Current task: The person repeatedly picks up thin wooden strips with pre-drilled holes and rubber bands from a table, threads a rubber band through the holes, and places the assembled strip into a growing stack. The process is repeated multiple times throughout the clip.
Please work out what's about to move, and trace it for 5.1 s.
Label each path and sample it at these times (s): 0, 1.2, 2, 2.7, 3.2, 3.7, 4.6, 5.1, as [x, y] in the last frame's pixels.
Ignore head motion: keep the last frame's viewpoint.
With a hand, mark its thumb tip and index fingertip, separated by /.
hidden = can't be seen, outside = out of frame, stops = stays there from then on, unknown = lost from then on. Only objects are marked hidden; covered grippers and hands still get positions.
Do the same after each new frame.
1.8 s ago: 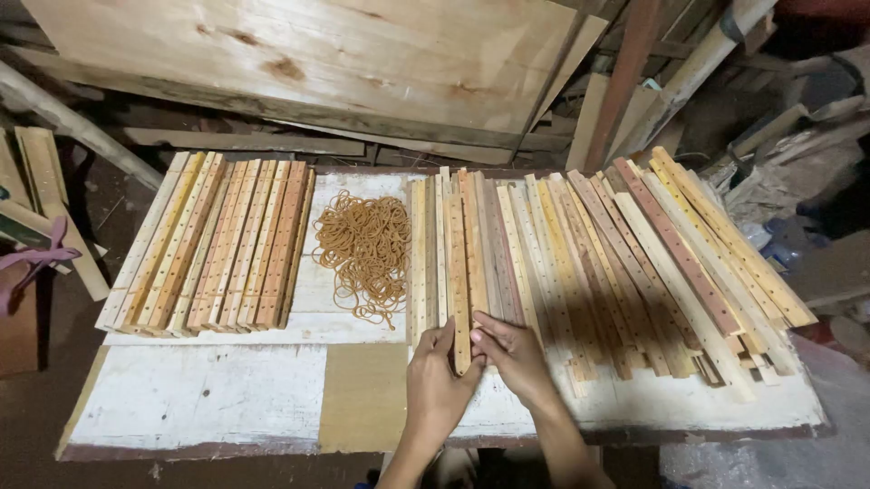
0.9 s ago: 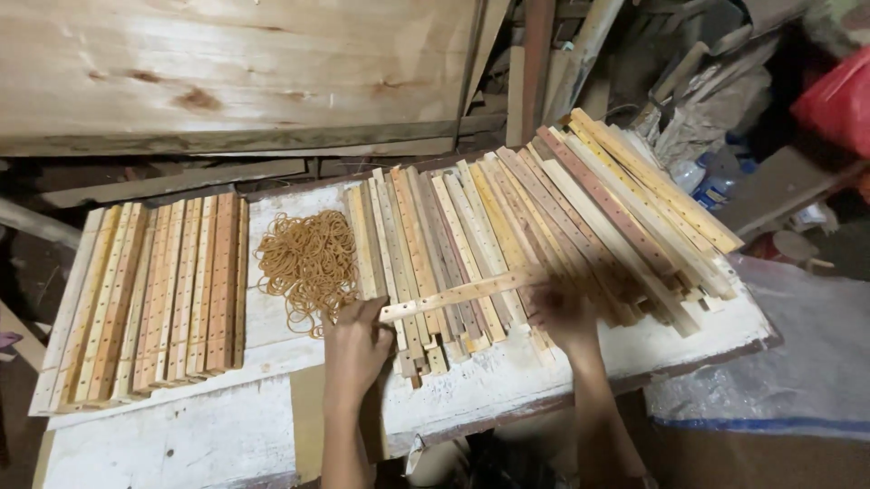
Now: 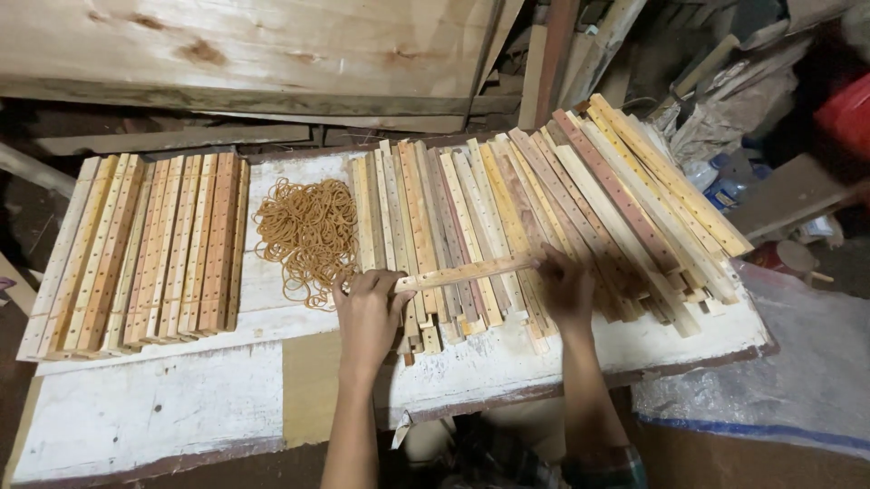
pair of tan drilled wooden strips: [469, 272] [441, 273] [441, 273] [434, 281] [404, 295] stops
tan rubber band: hidden [318, 228] [466, 324] [551, 279] [517, 289] [513, 286] [512, 283] [510, 279]
left hand: [412, 295]/[403, 279] [319, 334]/[310, 323] [460, 326]/[458, 301] [500, 284]/[498, 264] [477, 291]/[471, 274] [475, 293]/[470, 276] [470, 294]/[467, 277] [475, 294]/[474, 275]
right hand: [530, 260]/[539, 246] [323, 237]/[326, 236] [479, 330]/[482, 311] [550, 274]/[550, 258] [520, 290]/[522, 267] [509, 280]/[519, 252] [510, 279]/[515, 257] [502, 277]/[511, 254]

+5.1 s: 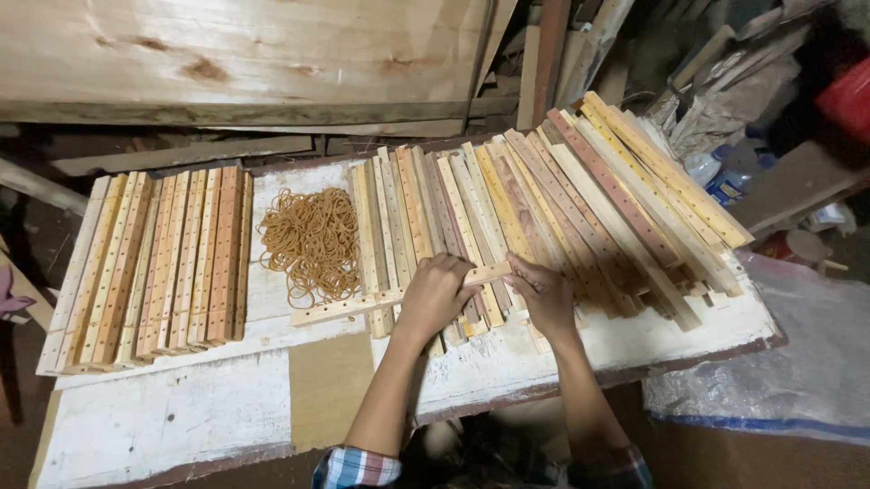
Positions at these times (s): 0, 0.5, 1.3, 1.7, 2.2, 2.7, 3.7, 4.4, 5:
pair of tan drilled wooden strips: [404, 295] [407, 297] [408, 293] [407, 293] [402, 297] [405, 299] [420, 305] [384, 286] [411, 218]
tan rubber band: [508, 278] [507, 281] [481, 302] [495, 280] [482, 278] [475, 285] [472, 282] [479, 294] [493, 293]
left hand: [474, 294]/[473, 275] [480, 293]/[476, 278] [475, 282]/[473, 263] [475, 282]/[470, 264] [479, 300]/[475, 274] [487, 316]/[473, 297] [489, 304]/[478, 285] [479, 317]/[470, 295] [476, 267]/[464, 242]
right hand: [500, 277]/[509, 253] [505, 279]/[510, 252] [487, 323]/[481, 326] [544, 290]/[514, 275] [496, 264]/[493, 258] [455, 255]/[458, 257] [480, 248]/[454, 261] [490, 308]/[495, 276] [508, 305]/[514, 288]

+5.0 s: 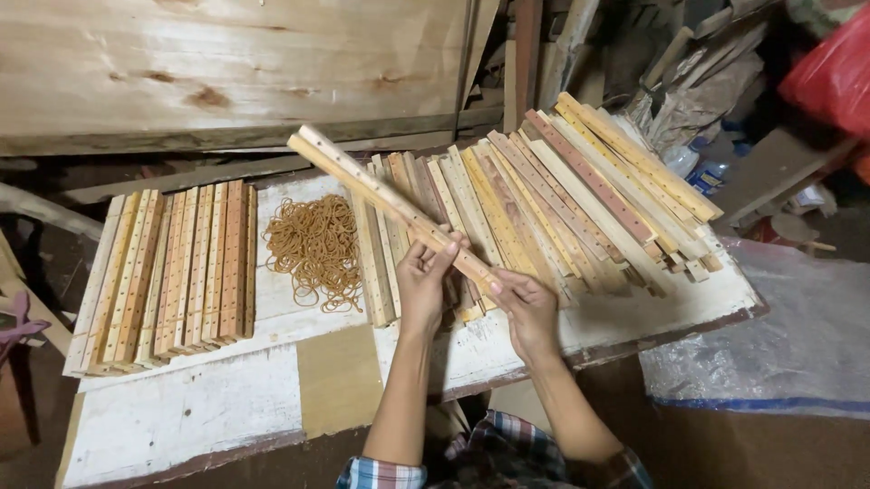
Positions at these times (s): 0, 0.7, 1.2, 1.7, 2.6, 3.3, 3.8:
pair of tan drilled wooden strips: [401, 213] [447, 207] [449, 210] [443, 215] [464, 218] [403, 276] [411, 276]
tan rubber band: [478, 273] [473, 286] [465, 296] [461, 307] [437, 285] [337, 298] [341, 300]
left hand: [459, 247]/[448, 227] [467, 254]/[461, 243] [460, 263]/[457, 250] [464, 269]/[459, 250] [449, 300]/[442, 283] [461, 271]/[450, 257] [464, 267]/[450, 261]
right hand: [493, 284]/[499, 269] [467, 285]/[461, 274] [453, 302]/[447, 305] [455, 322]/[448, 318] [472, 282]/[469, 250] [491, 244]/[497, 237] [484, 242]/[491, 223]

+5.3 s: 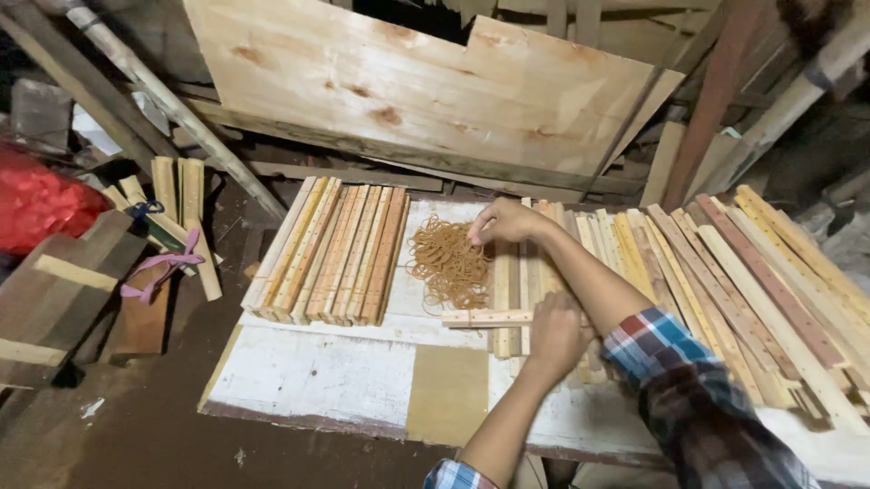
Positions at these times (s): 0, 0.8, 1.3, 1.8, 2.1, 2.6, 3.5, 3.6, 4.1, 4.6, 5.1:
pair of tan drilled wooden strips: [527, 318] [529, 320] [544, 319] [540, 317] [547, 315] [519, 264] [602, 256] [607, 260] [619, 272] [553, 287] [369, 241]
tan rubber band: [470, 319] [458, 320] [478, 318] [471, 326] [477, 330] [471, 220] [599, 177] [609, 179] [629, 189] [555, 204] [379, 196]
tan rubber band: [474, 240] [645, 321] [615, 318] [610, 327] [627, 331] [609, 328] [616, 355] [619, 360] [617, 368] [555, 365] [353, 293]
left hand: [595, 333]/[579, 311] [596, 336]/[594, 312] [615, 332]/[617, 312] [602, 315]/[602, 301] [611, 308]/[607, 294] [608, 325]/[616, 315] [625, 339]/[613, 321] [625, 338]/[614, 322] [622, 346]/[612, 330] [561, 336]/[546, 316] [354, 288]/[347, 280]
right hand: [470, 243]/[468, 235] [643, 321]/[646, 310] [612, 317]/[621, 308] [602, 336]/[621, 329] [673, 350]/[676, 357] [614, 339]/[615, 323] [624, 346]/[619, 336] [612, 358]/[611, 338] [612, 350]/[601, 344] [557, 377]/[560, 343] [350, 312]/[365, 286]

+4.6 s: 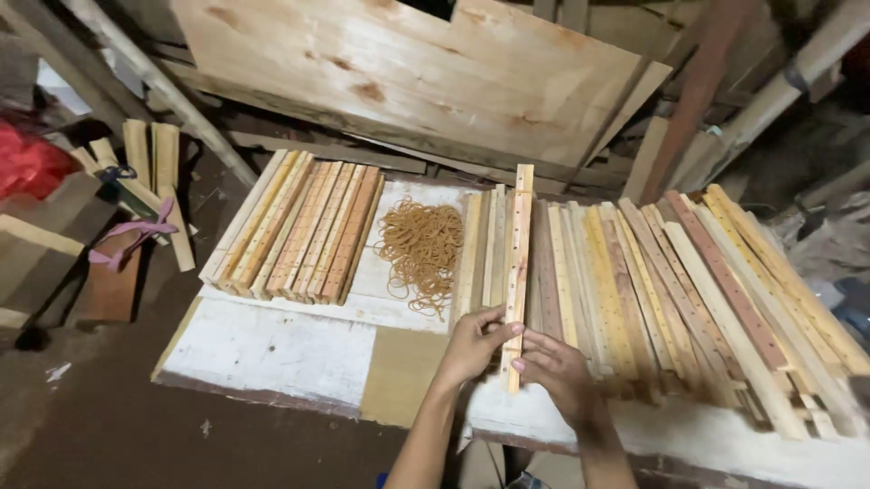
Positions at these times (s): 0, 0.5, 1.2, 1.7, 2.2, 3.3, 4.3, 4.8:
pair of tan drilled wooden strips: [518, 276] [338, 219] [300, 224] stops
pair of yellow drilled wooden strips: [609, 292] [609, 292] [609, 292] [609, 292] [609, 292] [609, 292] [609, 292] [597, 307]
pale wooden strip: hidden hidden hidden hidden [588, 284] [596, 276] [577, 275] [563, 276]
tan rubber band: [525, 192] [350, 173] [315, 175] hidden hidden hidden hidden hidden
tan rubber band: [513, 353] [319, 270] hidden hidden hidden hidden hidden hidden
left hand: [520, 324]/[510, 305] [318, 266]/[313, 257] [276, 259]/[237, 242] [286, 253]/[242, 231] [554, 336]/[555, 320] [621, 351]/[610, 334] [589, 352]/[575, 310] [565, 348]/[558, 311]
right hand: [512, 365]/[521, 332] [314, 290]/[333, 264] [287, 272]/[300, 245] [281, 276]/[297, 243] [552, 354]/[554, 337] [610, 385]/[620, 355] [588, 360]/[601, 337] [613, 348]/[618, 334]

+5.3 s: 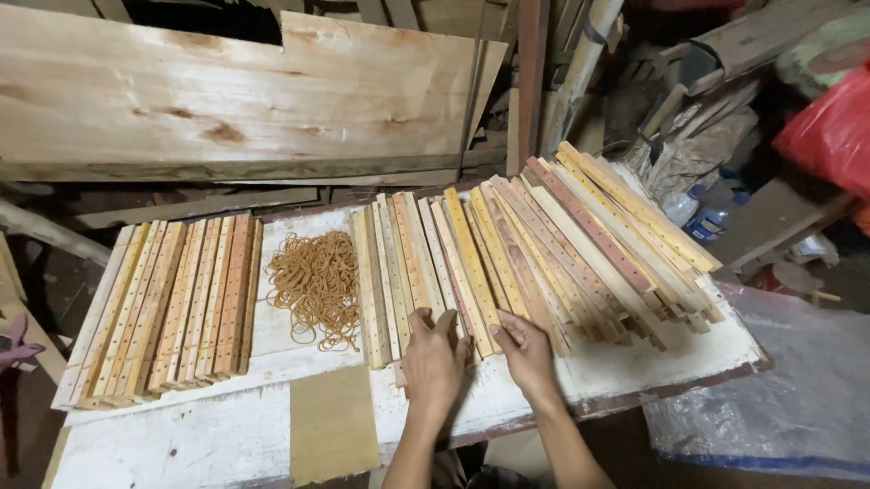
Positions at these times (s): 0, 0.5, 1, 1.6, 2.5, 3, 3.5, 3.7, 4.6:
pair of yellow drilled wooden strips: [473, 272] [475, 284] [459, 284] [461, 283] [455, 277] [446, 285] [463, 259] [498, 274] [428, 315]
left hand: [468, 337]/[449, 311] [495, 333]/[473, 300] [475, 338]/[469, 316] [474, 339]/[469, 315] [466, 327]/[460, 316] [459, 332]/[443, 305] [448, 353]/[436, 315] [409, 371]/[428, 312] [492, 315]/[489, 286]
right hand: [491, 328]/[497, 308] [506, 339]/[498, 323] [530, 350]/[535, 328] [534, 328]/[534, 303] [461, 365]/[458, 355] [463, 312]/[462, 297] [444, 324]/[456, 300] [468, 298]/[474, 273] [504, 299]/[525, 279]

